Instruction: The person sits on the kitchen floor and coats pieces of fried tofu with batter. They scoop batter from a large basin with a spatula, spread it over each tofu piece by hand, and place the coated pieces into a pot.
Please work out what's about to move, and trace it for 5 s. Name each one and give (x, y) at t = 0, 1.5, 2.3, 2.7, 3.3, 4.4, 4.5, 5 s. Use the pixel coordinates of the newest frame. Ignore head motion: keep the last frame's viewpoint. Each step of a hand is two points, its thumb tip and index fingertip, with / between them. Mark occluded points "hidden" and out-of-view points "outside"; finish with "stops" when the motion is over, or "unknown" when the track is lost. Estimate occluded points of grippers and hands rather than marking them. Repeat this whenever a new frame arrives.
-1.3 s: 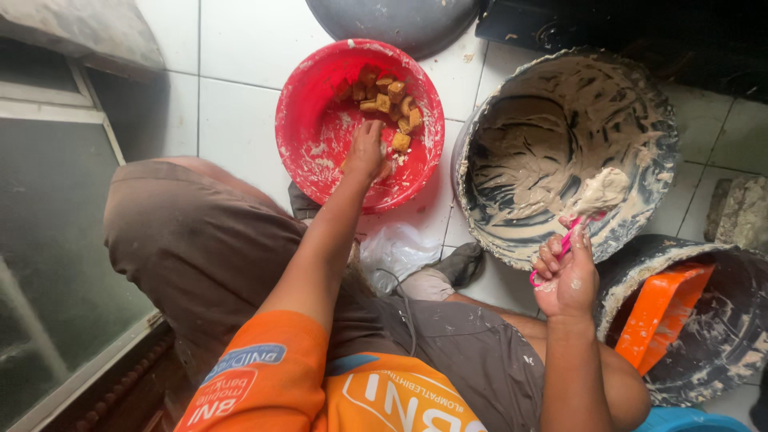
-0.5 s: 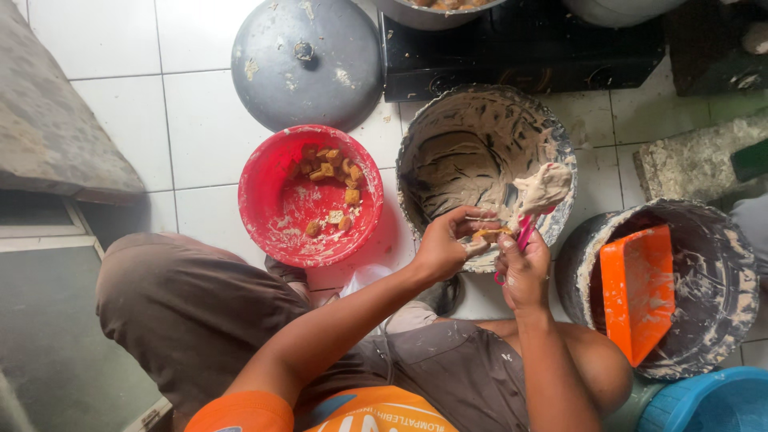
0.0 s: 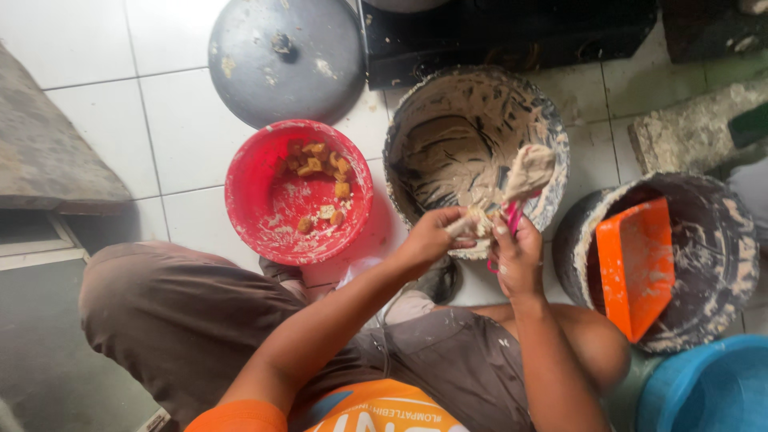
pink spatula: (522, 188) (513, 216) (550, 202) (478, 236) (458, 239) (513, 204) (519, 201) (533, 187)
fried tofu piece: (485, 221) (465, 200) (477, 215) (412, 175) (382, 167) (371, 166) (375, 170) (423, 8)
left hand: (472, 222)/(482, 223) (473, 222)/(464, 184) (481, 233)/(473, 189) (421, 194)/(401, 153) (395, 185)/(369, 149) (380, 176)/(361, 148) (382, 180)/(366, 155) (411, 48)/(379, 18)
right hand: (498, 220)/(494, 219) (523, 236)/(538, 230) (497, 230)/(498, 227) (456, 277)/(458, 262) (439, 280)/(448, 274) (515, 224)/(484, 230) (522, 221)/(490, 225) (529, 205)/(501, 205)

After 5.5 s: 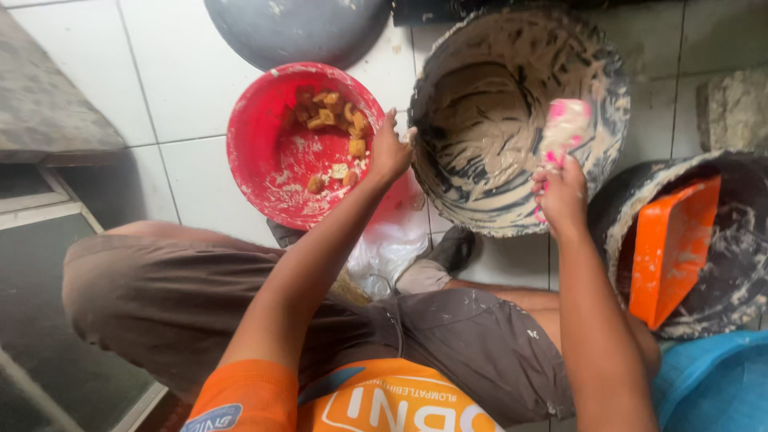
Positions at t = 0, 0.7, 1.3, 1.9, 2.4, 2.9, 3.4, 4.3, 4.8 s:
pink spatula: (560, 140) (485, 151) (430, 159) (543, 140) (543, 140) (583, 187) (601, 186) (565, 200) (585, 206)
fried tofu piece: hidden hidden hidden hidden (356, 94) (532, 214) (547, 217) (550, 178) (552, 183)
left hand: (414, 126)/(396, 100) (413, 141)/(407, 124) (412, 144)/(407, 122) (328, 101)/(306, 82) (366, 91)/(362, 85) (526, 218)/(531, 203) (521, 223)/(524, 206) (541, 205)/(538, 180) (529, 219)/(541, 183)
right hand: (546, 167)/(543, 161) (448, 162)/(450, 164) (418, 122)/(409, 125) (540, 174)/(539, 159) (512, 184)/(512, 176) (522, 227)/(541, 221) (558, 222)/(555, 216) (560, 235)/(534, 233) (584, 239)/(589, 227)

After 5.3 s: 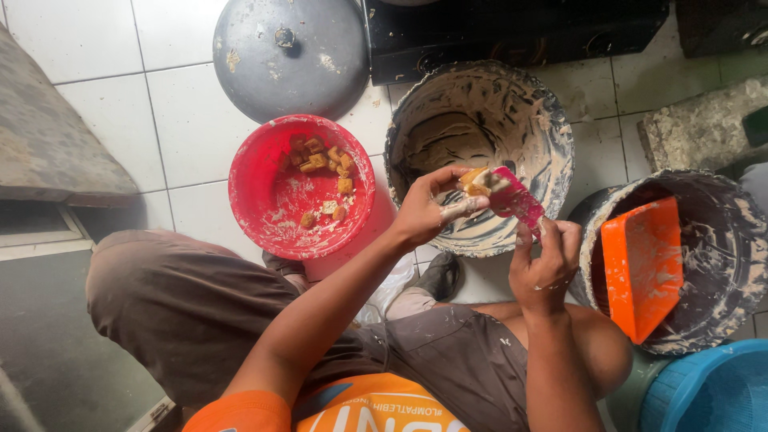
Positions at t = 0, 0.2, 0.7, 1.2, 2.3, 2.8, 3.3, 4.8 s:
pink spatula: (516, 199) (505, 203) (543, 181) (552, 182) (508, 152) (532, 177) (532, 189) (485, 205)
fried tofu piece: (476, 182) (463, 178) (430, 47) hidden hidden hidden hidden hidden
fried tofu piece: hidden hidden hidden hidden (385, 138) (490, 208) (483, 185) (458, 186)
left hand: (484, 205)/(483, 178) (477, 191)/(470, 180) (416, 62)/(425, 58) (328, 157)/(320, 147) (385, 151)/(379, 138) (491, 205)/(494, 190) (474, 192)/(474, 193) (458, 195)/(463, 170)
right hand: (520, 223)/(537, 217) (513, 227)/(529, 220) (543, 217)/(519, 214) (556, 208)/(528, 213) (486, 190)/(483, 187) (493, 213)/(499, 210) (517, 219)/(497, 227) (497, 234)/(493, 231)

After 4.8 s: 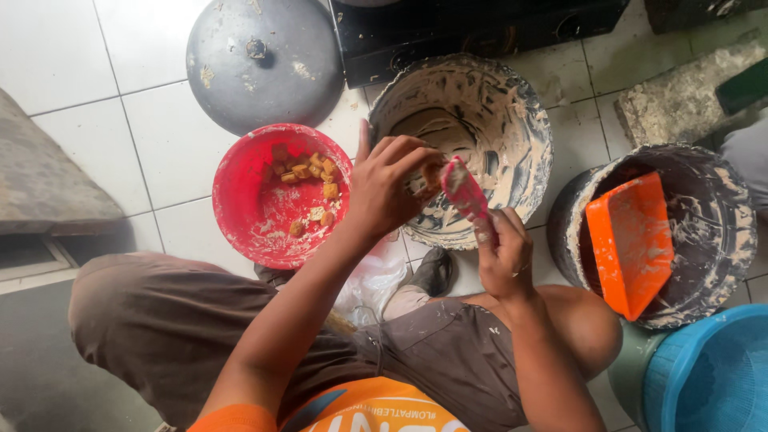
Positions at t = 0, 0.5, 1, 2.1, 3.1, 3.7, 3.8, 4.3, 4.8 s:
pink spatula: (464, 193) (500, 163) (490, 153) (409, 203) (453, 114) (469, 139) (477, 144) (492, 169) (508, 167)
large black batter basin: (460, 150) (460, 150) (460, 150) (469, 136) (464, 142) stops
fried tofu piece: (433, 175) (392, 123) hidden hidden hidden hidden hidden hidden hidden
fried tofu piece: hidden hidden hidden hidden hidden (397, 156) (429, 177) (447, 201) (455, 222)
left hand: (434, 184)/(436, 159) (409, 127)/(405, 120) (346, 123)/(343, 116) (372, 171)/(366, 156) (292, 170)/(290, 135) (394, 165)/(389, 148) (432, 189)/(423, 172) (458, 204)/(450, 191) (458, 223)/(464, 220)
right hand: (479, 221)/(476, 218) (507, 201)/(489, 206) (497, 176)/(487, 188) (395, 191)/(398, 198) (461, 149)/(455, 144) (440, 185)/(447, 173) (441, 192)/(453, 179) (453, 218)/(461, 200) (474, 218)/(483, 202)

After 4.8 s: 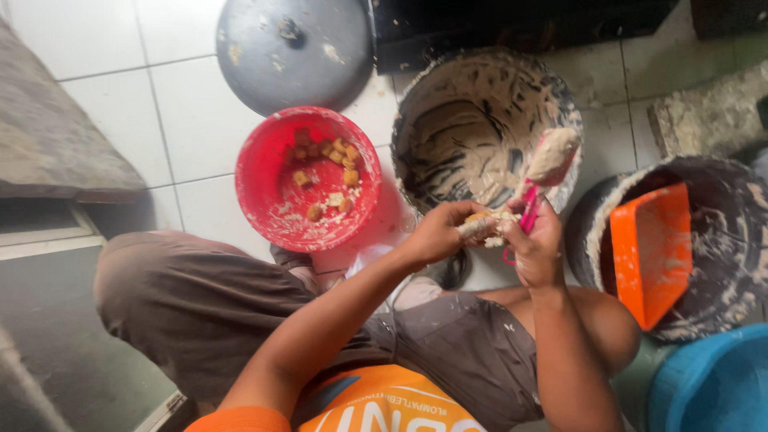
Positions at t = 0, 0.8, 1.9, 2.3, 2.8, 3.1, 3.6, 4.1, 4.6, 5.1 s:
pink spatula: (544, 170) (520, 199) (532, 182) (560, 171) (547, 160) (525, 140) (533, 147) (549, 175) (539, 186) (546, 186)
fried tofu piece: (482, 222) (504, 190) (466, 148) hidden hidden hidden hidden hidden hidden hidden
fried tofu piece: hidden hidden hidden hidden hidden (346, 141) (395, 138) (496, 207) (494, 214) (505, 220)
left hand: (487, 223)/(492, 220) (494, 213)/(489, 167) (467, 167)/(450, 128) (407, 2)/(404, 13) (301, 138)/(293, 133) (353, 136)/(343, 141) (389, 148)/(398, 134) (494, 212)/(491, 202) (488, 203)/(491, 214) (487, 215)/(485, 209)
right hand: (503, 219)/(514, 203) (527, 222)/(521, 215) (542, 213)/(515, 224) (564, 198)/(535, 210) (552, 185)/(527, 197) (532, 165)/(508, 180) (509, 190)/(504, 185) (505, 215)/(506, 212) (494, 229)/(497, 218) (506, 225)/(503, 221)

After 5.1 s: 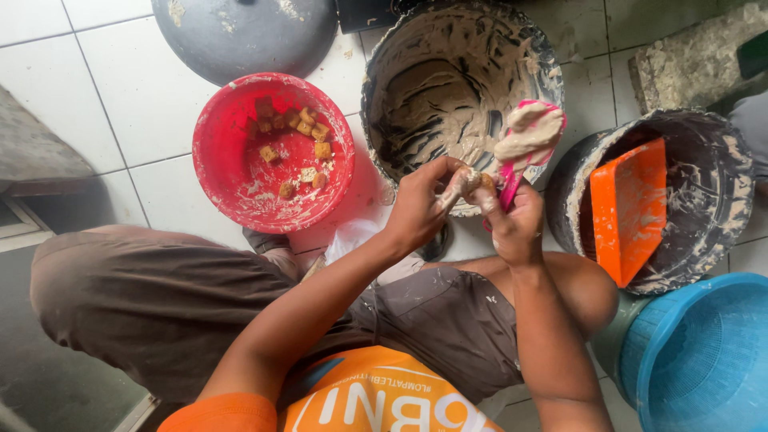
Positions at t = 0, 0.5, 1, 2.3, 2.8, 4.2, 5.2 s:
pink spatula: (524, 146) (531, 142) (509, 151) (462, 176) (508, 137) (424, 90) (449, 41)
large black batter basin: (463, 104) (463, 104) (463, 104) (463, 104) (463, 104) (459, 66) (435, 66)
fried tofu piece: (482, 185) (482, 188) (487, 151) (423, 127) (393, 142) hidden hidden
left hand: (463, 181)/(462, 175) (460, 188)/(472, 187) (477, 172)/(481, 153) (416, 131)/(423, 106) (404, 140)/(405, 136) (362, 106)/(358, 79) (268, 113)/(248, 94)
right hand: (483, 191)/(480, 187) (492, 184)/(489, 183) (510, 181)/(483, 192) (479, 193)/(485, 191) (513, 172)/(492, 184) (418, 104)/(418, 103) (454, 76)/(447, 67)

